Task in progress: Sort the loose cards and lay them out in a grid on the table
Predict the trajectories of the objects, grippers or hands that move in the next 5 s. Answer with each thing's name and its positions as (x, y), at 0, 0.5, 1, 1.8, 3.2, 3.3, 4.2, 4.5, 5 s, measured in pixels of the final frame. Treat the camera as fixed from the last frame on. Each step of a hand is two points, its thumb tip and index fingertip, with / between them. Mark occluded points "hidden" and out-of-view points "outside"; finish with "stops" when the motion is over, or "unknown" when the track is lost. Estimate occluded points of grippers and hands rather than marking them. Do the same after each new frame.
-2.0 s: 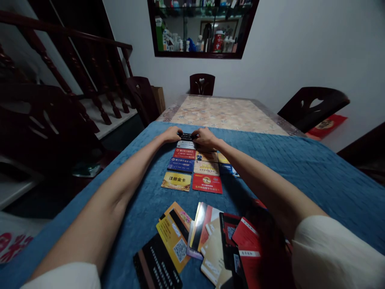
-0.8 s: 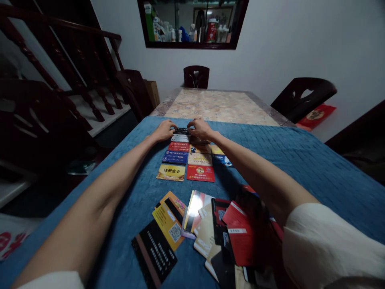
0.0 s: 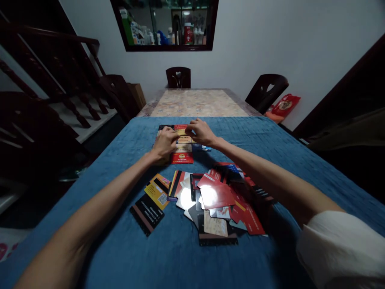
red card with round gold emblem: (215, 193) (215, 193) (215, 193) (213, 192) (216, 186) (216, 186) (212, 181) (212, 184) (208, 185)
left hand: (177, 139)/(181, 140) (200, 171)/(206, 171) (215, 210)/(218, 198) (211, 211)/(213, 201) (203, 189)/(211, 184) (203, 189)/(211, 184) (208, 192)/(213, 182) (211, 194)/(218, 190) (193, 188)/(199, 193)
right hand: (187, 131)/(186, 134) (207, 164)/(205, 164) (222, 200)/(217, 195) (230, 210)/(218, 201) (228, 188)/(223, 189) (228, 187)/(223, 188) (227, 185)/(213, 180) (220, 189)/(208, 184) (227, 188)/(217, 181)

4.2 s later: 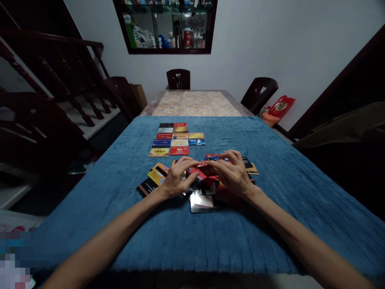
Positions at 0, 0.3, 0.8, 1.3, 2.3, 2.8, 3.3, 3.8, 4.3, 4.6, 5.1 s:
red card with round gold emblem: (202, 166) (202, 168) (200, 171) (200, 168) (200, 166) (194, 164) (182, 147) (179, 151) stops
left hand: (198, 172)/(202, 165) (200, 173)/(205, 170) (187, 172)/(192, 175) (188, 171)/(194, 164) (188, 168)/(191, 160) (184, 169)/(191, 155) (174, 152)/(178, 144) (172, 155)/(175, 151) (172, 155)/(174, 153) stops
right hand: (213, 167)/(202, 163) (207, 170)/(198, 166) (214, 171)/(206, 166) (212, 170)/(204, 166) (209, 171)/(205, 158) (203, 169)/(201, 156) (190, 152)/(188, 140) (186, 156)/(186, 149) (187, 154)/(185, 153) stops

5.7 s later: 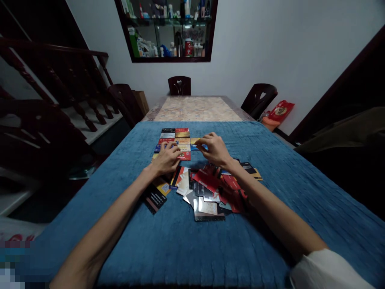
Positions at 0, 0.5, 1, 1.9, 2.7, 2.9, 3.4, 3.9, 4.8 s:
blue card with white lettering: (224, 167) (224, 167) (224, 167) (224, 161) (222, 160) (220, 166) (219, 173) (215, 173) (215, 174)
left hand: (180, 159)/(183, 157) (196, 165)/(200, 163) (219, 164)/(218, 164) (218, 162)/(216, 164) (213, 157)/(216, 159) (210, 164)/(213, 166) (212, 177)/(214, 179) (205, 173)/(209, 168) (209, 178)/(212, 169)
right hand: (197, 146)/(194, 147) (229, 160)/(225, 161) (224, 163)/(221, 159) (227, 156)/(225, 158) (231, 157)/(229, 160) (228, 166)/(225, 167) (223, 180)/(220, 172) stops

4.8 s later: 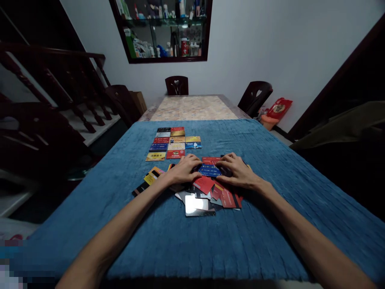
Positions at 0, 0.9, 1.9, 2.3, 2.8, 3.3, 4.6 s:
blue card with white lettering: (209, 171) (196, 168) (160, 147) stops
left hand: (202, 175)/(205, 167) (187, 172)/(191, 164) (153, 152)/(159, 146) stops
right hand: (216, 177)/(213, 167) (204, 176)/(200, 162) (167, 153)/(167, 145) stops

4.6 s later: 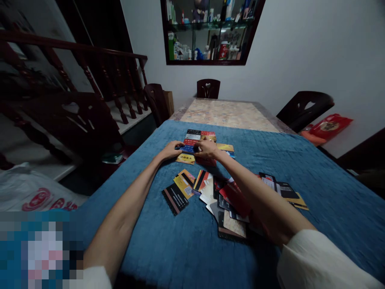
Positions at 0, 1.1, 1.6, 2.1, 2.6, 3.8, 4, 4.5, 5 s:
black card with magnetic stripe: (175, 198) (175, 198) (177, 196) (180, 189) (182, 182) (184, 179) (185, 178) (189, 171) (192, 169)
left hand: (180, 152)/(185, 146) (177, 171)/(182, 169) (180, 180)/(178, 185) (181, 183)/(174, 190) (176, 172)/(175, 177) (176, 173)/(182, 172) (177, 173)/(182, 170) (182, 179)/(185, 160) (183, 174)/(191, 159)
right hand: (194, 154)/(194, 149) (174, 222)/(181, 200) (172, 217)/(178, 202) (185, 195)/(186, 199) (193, 180)/(196, 187) (191, 188)/(190, 173) (193, 187)/(192, 173) (197, 180)/(197, 165) (201, 177)/(199, 163)

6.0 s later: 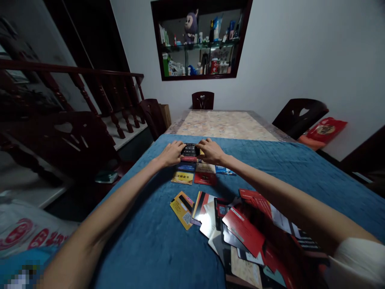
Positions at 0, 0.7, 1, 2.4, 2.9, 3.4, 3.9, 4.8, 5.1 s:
red card with white signature strip: (244, 230) (244, 230) (244, 230) (244, 230) (244, 230) (244, 230) (244, 230) (237, 224) (233, 222)
left hand: (182, 156)/(187, 148) (184, 148)/(187, 144) (183, 147)/(187, 145) unknown
right hand: (198, 157)/(195, 148) (197, 148)/(194, 142) (196, 146)/(194, 142) (200, 146)/(195, 142) (202, 152)/(199, 151) (221, 177)/(219, 176) (246, 215)/(240, 212) (245, 248)/(234, 220) (246, 241)/(237, 220)

